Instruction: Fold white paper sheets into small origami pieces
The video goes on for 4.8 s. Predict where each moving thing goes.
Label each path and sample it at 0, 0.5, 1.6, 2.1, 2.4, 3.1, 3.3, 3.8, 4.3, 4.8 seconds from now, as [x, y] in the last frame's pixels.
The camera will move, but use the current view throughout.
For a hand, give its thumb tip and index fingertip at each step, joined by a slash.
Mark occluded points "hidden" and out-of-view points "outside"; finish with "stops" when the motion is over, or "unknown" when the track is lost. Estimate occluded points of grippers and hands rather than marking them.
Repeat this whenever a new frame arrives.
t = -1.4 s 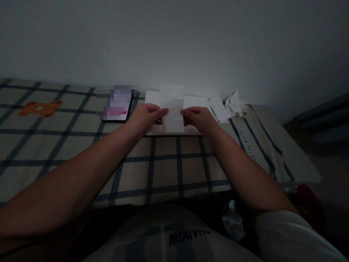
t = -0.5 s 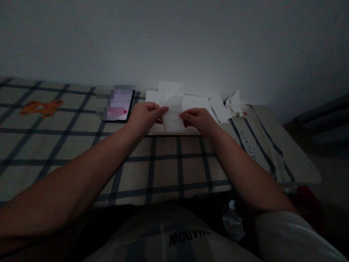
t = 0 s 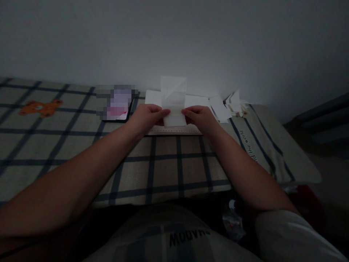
small creased white paper sheet: [174, 101] [174, 97] [178, 91] [171, 99] [174, 103] [175, 106] [176, 109] [174, 113] [174, 117] [175, 122]

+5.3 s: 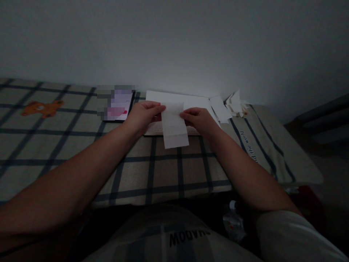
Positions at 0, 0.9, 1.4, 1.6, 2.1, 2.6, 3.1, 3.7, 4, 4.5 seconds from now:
small creased white paper sheet: [174, 125] [177, 120] [175, 113] [176, 113] [177, 108] [177, 102] [177, 98] [175, 113] [174, 118] [172, 122]
left hand: [166, 108]/[163, 109] [171, 114]/[168, 116] [168, 109]/[168, 114] [170, 113]/[167, 115] [170, 114]/[167, 115] [170, 114]/[167, 116] [172, 115]/[169, 118] [167, 106]/[166, 112] [167, 109]/[166, 112] [166, 109]/[167, 109]
right hand: [178, 114]/[179, 116] [181, 110]/[182, 112] [180, 113]/[182, 114] [181, 111]/[183, 113] [182, 111]/[184, 113] [182, 111]/[184, 113] [183, 109]/[186, 112] [182, 112]/[185, 115] [180, 111]/[182, 114] [184, 106]/[185, 111]

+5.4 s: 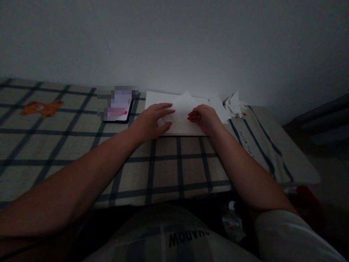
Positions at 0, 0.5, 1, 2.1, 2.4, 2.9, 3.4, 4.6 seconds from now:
small creased white paper sheet: [179, 111] [179, 114] [180, 114] [172, 117] [168, 114] [170, 122] [173, 121] [172, 120]
left hand: [170, 124]/[175, 112] [174, 128]/[172, 121] [175, 130]/[174, 115] [161, 105]/[159, 115] [152, 98]/[152, 108] [157, 103]/[158, 109] [177, 144]/[174, 129] [161, 132]/[163, 133]
right hand: [194, 110]/[194, 111] [196, 111]/[195, 110] [194, 113]/[193, 111] [186, 118]/[182, 117] [183, 129]/[181, 131] [185, 135]/[181, 138] [185, 135]/[181, 137] [186, 132]/[183, 134]

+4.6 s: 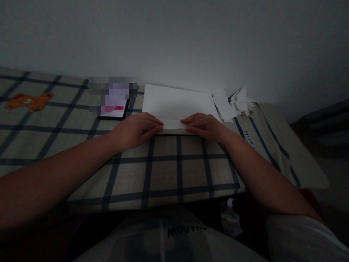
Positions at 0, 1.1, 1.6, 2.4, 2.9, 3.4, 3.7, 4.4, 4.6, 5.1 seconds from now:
left hand: [160, 130]/[162, 131] [170, 145]/[177, 129] [170, 147]/[176, 130] [170, 147]/[176, 128] stops
right hand: [187, 130]/[184, 133] [183, 124]/[186, 126] [183, 130]/[182, 131] [185, 129]/[180, 130] [185, 129]/[181, 128] [185, 130]/[180, 128] [183, 130]/[180, 127] [182, 132]/[177, 125] stops

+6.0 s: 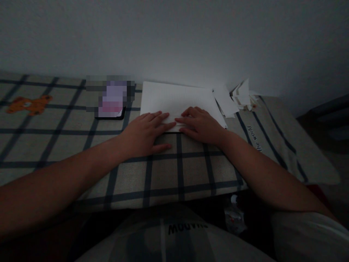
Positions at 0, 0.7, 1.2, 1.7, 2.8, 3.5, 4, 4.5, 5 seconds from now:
right hand: [181, 129]/[175, 122] [181, 130]/[175, 122] [181, 130]/[174, 122] [181, 131]/[175, 122] [180, 132]/[176, 121] [180, 132]/[176, 119] [180, 132]/[175, 119] [182, 130]/[178, 128] [181, 131]/[176, 128]

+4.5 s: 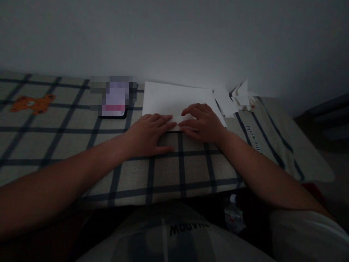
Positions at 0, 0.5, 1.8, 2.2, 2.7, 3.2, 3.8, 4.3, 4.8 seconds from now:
right hand: [183, 130]/[179, 128] [182, 130]/[177, 128] [191, 127]/[195, 131] [185, 129]/[179, 127] stops

